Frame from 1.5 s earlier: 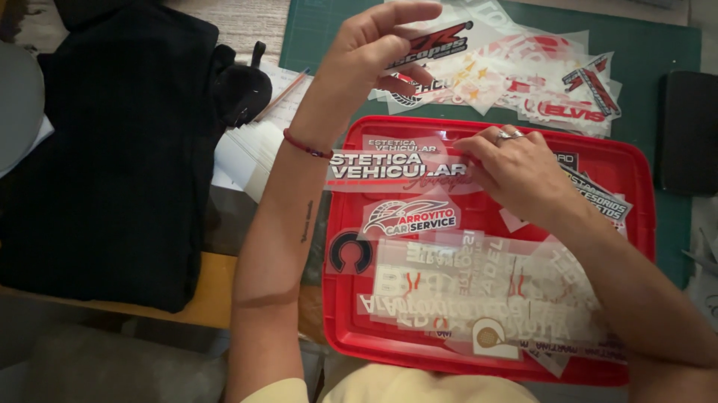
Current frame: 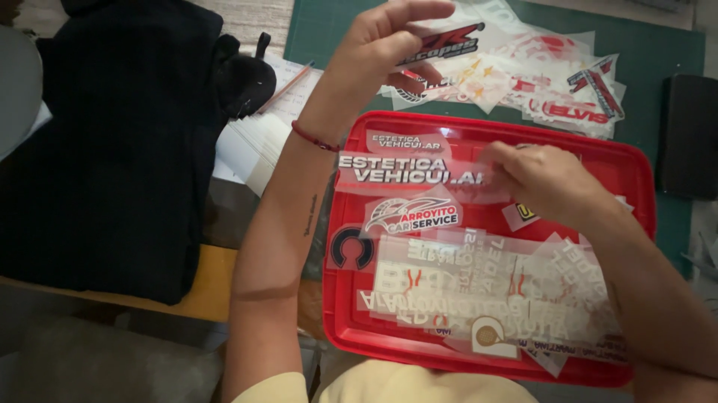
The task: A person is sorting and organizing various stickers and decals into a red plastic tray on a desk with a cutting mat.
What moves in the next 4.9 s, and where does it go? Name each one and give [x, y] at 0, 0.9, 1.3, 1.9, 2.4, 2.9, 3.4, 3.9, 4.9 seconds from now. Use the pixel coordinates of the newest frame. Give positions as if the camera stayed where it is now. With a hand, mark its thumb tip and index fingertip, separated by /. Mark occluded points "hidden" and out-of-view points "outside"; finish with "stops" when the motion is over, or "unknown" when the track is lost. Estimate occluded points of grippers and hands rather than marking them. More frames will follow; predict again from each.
red and black XR Escapes sticker: [440, 45] [403, 42] [398, 45] [409, 44] [436, 65] [437, 70] [440, 74] [446, 79] [459, 41]
second red and black XR sticker: [604, 95] [604, 95] [604, 95] [604, 95] [604, 95] [604, 91] [602, 92] [586, 73] [510, 36]
left hand: [415, 43]/[450, 13] [375, 46]/[406, 9] [376, 35]/[400, 12] [389, 36]/[413, 13] [416, 56]/[445, 36] [411, 64]/[445, 34] [415, 69]/[448, 40] [424, 72]/[455, 49] [438, 48]/[462, 23]
right hand: [493, 182]/[485, 162] [531, 40]/[523, 27] [576, 18]/[570, 4] [610, 75]/[617, 36] [589, 93]/[594, 74] [584, 96]/[594, 66] [586, 95]/[591, 76] [594, 86]/[591, 77] [526, 39]/[520, 41]

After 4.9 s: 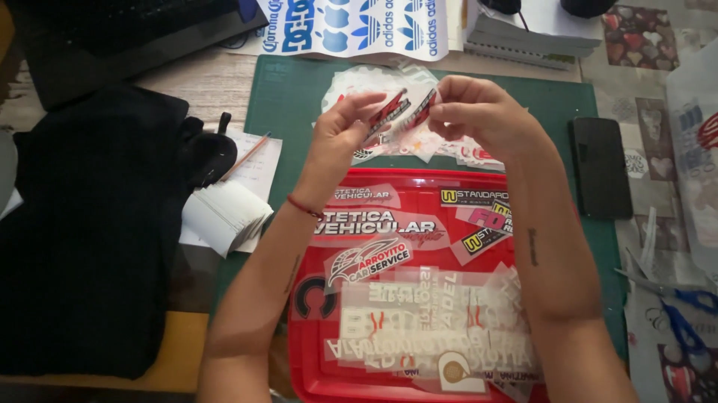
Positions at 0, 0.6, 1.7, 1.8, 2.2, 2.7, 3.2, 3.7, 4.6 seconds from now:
red and black XR Escapes sticker: [387, 113] [395, 122] [395, 122] [396, 122] [395, 120] [399, 139] [349, 90] [302, 82] [291, 84]
second red and black XR sticker: [417, 113] [403, 114] [402, 133] [402, 132] [400, 130] [402, 144] [350, 93] [303, 87] [292, 89]
third red and black XR sticker: [506, 125] [506, 125] [510, 121] [511, 121] [519, 94] [407, 122] [351, 87] [301, 79] [288, 81]
FACU tire-logo stickers: [358, 137] [358, 137] [358, 137] [358, 137] [358, 137] [358, 137] [358, 137] [358, 137] [336, 129]
left hand: [371, 119]/[386, 99] [378, 122]/[397, 102] [390, 132]/[400, 113] [391, 133]/[400, 113] [388, 132]/[397, 113] [394, 130]/[404, 115] [362, 102]/[368, 85] [320, 86]/[334, 70] [307, 84]/[325, 77]
right hand: [438, 110]/[436, 111] [416, 103]/[424, 101] [521, 126]/[513, 108] [521, 127]/[516, 110] [531, 105]/[532, 98] [420, 128]/[414, 123] [417, 109]/[420, 77] [397, 134]/[390, 112] [366, 122]/[366, 119]

